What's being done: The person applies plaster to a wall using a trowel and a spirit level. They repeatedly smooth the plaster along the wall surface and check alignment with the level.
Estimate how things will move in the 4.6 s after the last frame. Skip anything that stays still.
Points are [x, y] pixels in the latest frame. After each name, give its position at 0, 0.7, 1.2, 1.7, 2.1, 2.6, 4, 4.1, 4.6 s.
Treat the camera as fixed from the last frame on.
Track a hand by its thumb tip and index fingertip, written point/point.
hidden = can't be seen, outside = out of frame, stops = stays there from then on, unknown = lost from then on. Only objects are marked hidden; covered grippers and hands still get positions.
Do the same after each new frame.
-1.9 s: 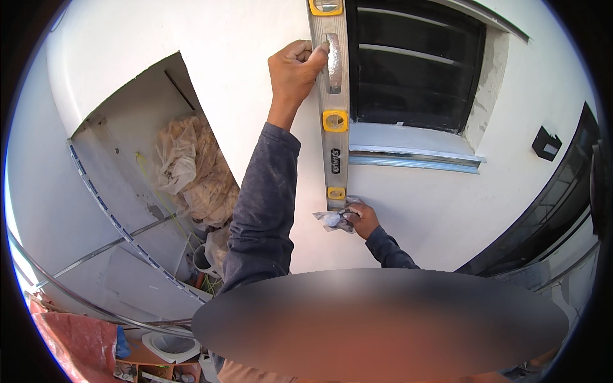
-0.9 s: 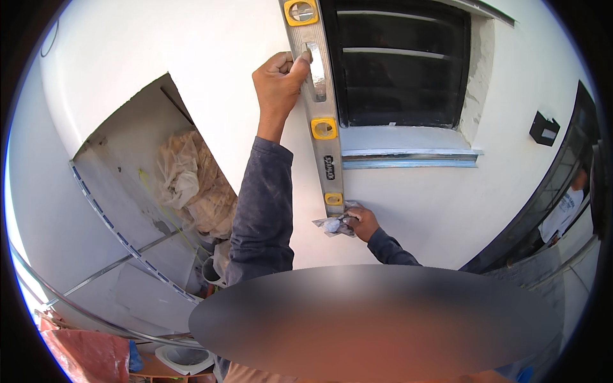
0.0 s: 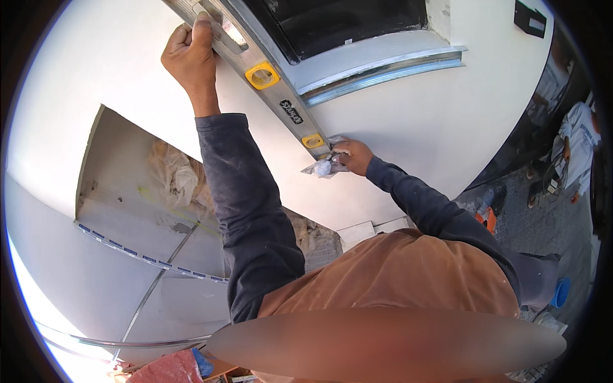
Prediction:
left hand: [203, 19]/[208, 29] [200, 17]/[203, 40] [201, 19]/[207, 26] [207, 10]/[216, 19] [215, 16]/[217, 24] [215, 16]/[219, 28] [214, 17]/[220, 27] stops

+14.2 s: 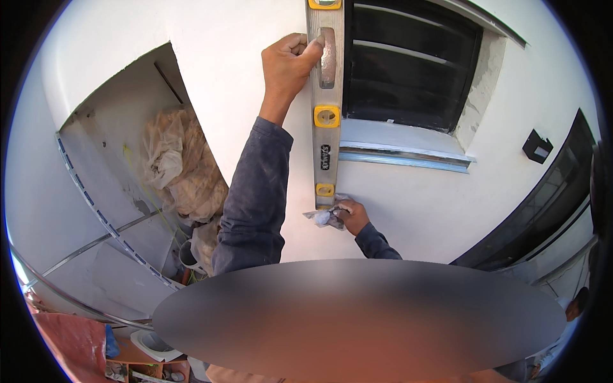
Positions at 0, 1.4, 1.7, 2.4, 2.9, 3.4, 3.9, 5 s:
silver and yellow spirit level: [327, 117] [298, 116] [290, 118] [291, 116] [275, 211] [282, 252] [292, 265] [359, 279]
wide steel trowel with plaster: [325, 218] [306, 232] [305, 238] [320, 243] [349, 229] [324, 223] [313, 224] [416, 251]
small putty knife: hidden hidden hidden hidden [326, 237] [300, 228] hidden [400, 252]
left hand: [320, 44]/[314, 53] [291, 49]/[288, 55] [288, 50]/[281, 52] [278, 53]/[281, 58] [264, 189]/[252, 172] [281, 240]/[277, 222] [286, 239]/[299, 238] [356, 301]/[364, 286]
right hand: [337, 214]/[335, 207] [317, 232]/[315, 225] [317, 238]/[316, 232] [332, 238]/[333, 240] [364, 218]/[363, 221] [346, 213]/[342, 208] [334, 212]/[331, 208] [434, 248]/[429, 240]

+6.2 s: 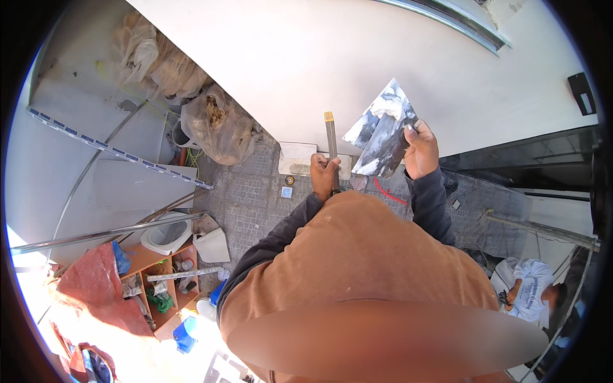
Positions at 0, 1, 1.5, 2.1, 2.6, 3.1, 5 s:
silver and yellow spirit level: [332, 151] [290, 138] [310, 145] [252, 116] [260, 119] [282, 24] [269, 120]
wide steel trowel with plaster: [384, 131] [335, 116] [400, 64] [303, 99] [292, 95] [286, 90] [325, 139]
small putty knife: [357, 134] hidden hidden [267, 115] hidden hidden [362, 95]
left hand: [337, 161]/[327, 163] [302, 134]/[307, 113] [312, 144]/[303, 159] [258, 161]/[281, 113] [266, 124]/[284, 108] [280, 124]/[293, 100] [283, 154]/[304, 132]
right hand: [408, 127]/[405, 121] [364, 103]/[362, 97] [406, 52]/[387, 30] [343, 82]/[337, 69] [329, 86]/[321, 72] [320, 74]/[312, 63] [410, 123]/[396, 118]

